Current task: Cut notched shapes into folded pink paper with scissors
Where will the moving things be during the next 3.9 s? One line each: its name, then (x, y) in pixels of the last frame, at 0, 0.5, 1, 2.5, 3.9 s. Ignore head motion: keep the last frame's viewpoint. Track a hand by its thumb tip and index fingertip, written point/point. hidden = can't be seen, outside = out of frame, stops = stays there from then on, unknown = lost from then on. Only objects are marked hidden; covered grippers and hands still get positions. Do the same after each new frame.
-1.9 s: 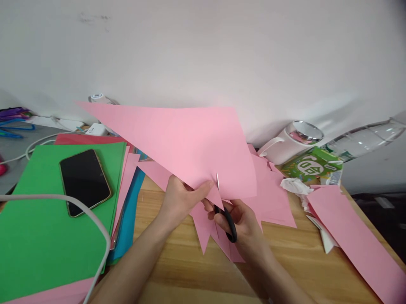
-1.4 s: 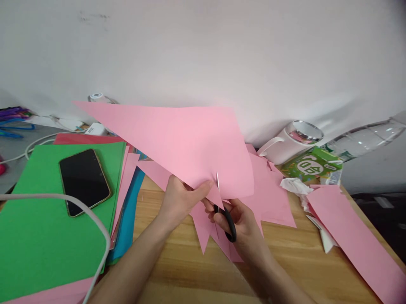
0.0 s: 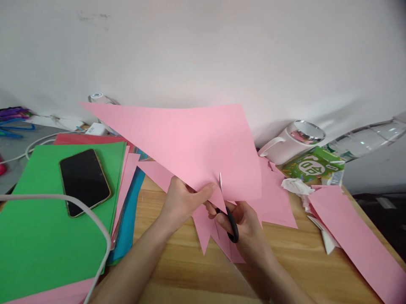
large folded pink paper: (193, 145) (193, 147) (193, 146) (201, 153) (190, 138)
left hand: (214, 186)/(211, 195) (216, 187)/(214, 197) (216, 187)/(213, 194) (212, 181)/(211, 190) (205, 174)/(203, 186)
right hand: (210, 216)/(215, 204) (210, 217)/(212, 205) (210, 216)/(218, 207) (212, 219)/(215, 217) (215, 219)/(230, 219)

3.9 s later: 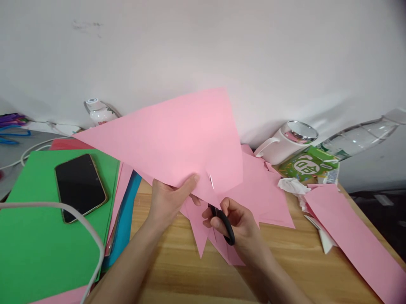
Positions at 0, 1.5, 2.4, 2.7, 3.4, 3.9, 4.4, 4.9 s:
large folded pink paper: (184, 142) (158, 136) (202, 152) (200, 151) (201, 153) (202, 154) (204, 155) (192, 152)
black-handled scissors: (218, 211) (234, 210) (228, 210) stops
left hand: (199, 177)/(197, 189) (187, 167)/(182, 170) (211, 188)/(212, 197) (214, 191)/(212, 206) (215, 191)/(213, 205) (215, 191)/(212, 204) (213, 183)/(211, 199) (207, 181)/(199, 195)
right hand: (210, 222)/(226, 221) (247, 229)/(215, 189) (214, 230)/(210, 208) (218, 228)/(212, 208) (215, 227)/(209, 208) (214, 224)/(206, 207) (211, 223)/(206, 210) (208, 225)/(206, 205)

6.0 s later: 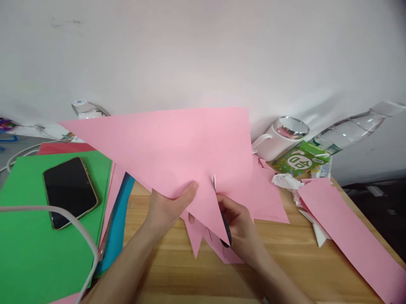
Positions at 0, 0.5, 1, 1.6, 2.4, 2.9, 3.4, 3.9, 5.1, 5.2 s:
large folded pink paper: (184, 152) (185, 152) (186, 152) (191, 157) (190, 157) (195, 160) (195, 160) (198, 163) (193, 160) (192, 163)
black-handled scissors: (221, 210) (221, 211) (222, 211) (224, 211) (224, 210) (226, 209) (226, 209) (228, 208) (229, 205) (230, 202)
right hand: (198, 230)/(201, 207) (198, 230)/(203, 206) (198, 229)/(203, 208) (200, 225)/(205, 202) (202, 222)/(205, 207) (202, 222)/(207, 203) (203, 218)/(208, 205) (205, 219)/(211, 196) stops

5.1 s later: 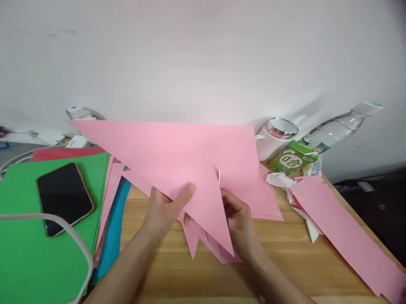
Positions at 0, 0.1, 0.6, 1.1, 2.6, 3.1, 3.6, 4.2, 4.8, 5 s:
large folded pink paper: (187, 163) (186, 165) (186, 168) (188, 170) (189, 170) (194, 173) (194, 172) (198, 177) stops
left hand: (196, 187)/(190, 207) (199, 188)/(191, 205) (201, 192)/(195, 212) (201, 193)/(195, 208) (202, 195)/(196, 211) (206, 197)/(200, 211) (205, 197)/(200, 214) (207, 199)/(203, 221) stops
right hand: (200, 215)/(206, 197) (201, 217)/(205, 197) (203, 215)/(207, 197) (203, 217)/(206, 195) (203, 215)/(209, 202) (206, 214)/(212, 196) (206, 214)/(213, 200) (208, 212)/(214, 195) (209, 210)/(215, 198) (209, 209)/(215, 199)

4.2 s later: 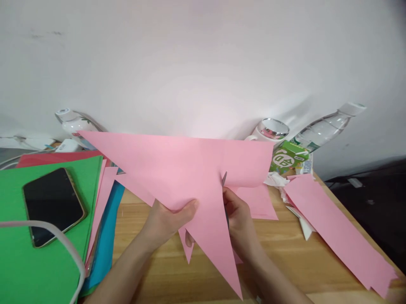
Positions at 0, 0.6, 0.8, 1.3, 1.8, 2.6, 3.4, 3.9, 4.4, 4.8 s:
right hand: (202, 215)/(208, 197) (203, 213)/(210, 201) (203, 212)/(210, 201) (205, 208)/(211, 205) (204, 208)/(210, 203) (207, 210)/(211, 196) (208, 208)/(211, 197) stops

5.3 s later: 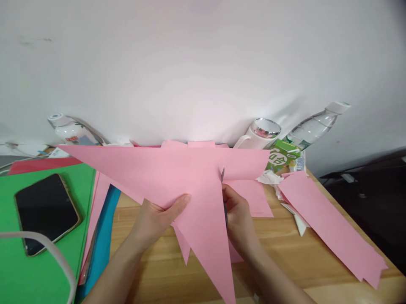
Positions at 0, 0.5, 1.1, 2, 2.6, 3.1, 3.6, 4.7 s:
large folded pink paper: (188, 187) (188, 187) (192, 190) (192, 189) (195, 191) stops
black-handled scissors: (225, 203) (225, 203) (228, 202) (228, 200) (231, 200) (231, 200) (231, 199) (235, 197)
left hand: (189, 194)/(187, 187) (188, 194)/(187, 187) (191, 197)/(188, 190) (192, 198)/(189, 190) (193, 201)/(193, 195) (193, 200)/(192, 194) (194, 201)/(194, 194) (194, 200)/(199, 197)
right hand: (204, 207)/(209, 195) (205, 206)/(209, 197) (208, 206)/(212, 194) (211, 205)/(213, 197) (212, 205)/(216, 194) (212, 203)/(217, 195) (216, 203)/(217, 194) (217, 201)/(219, 190)

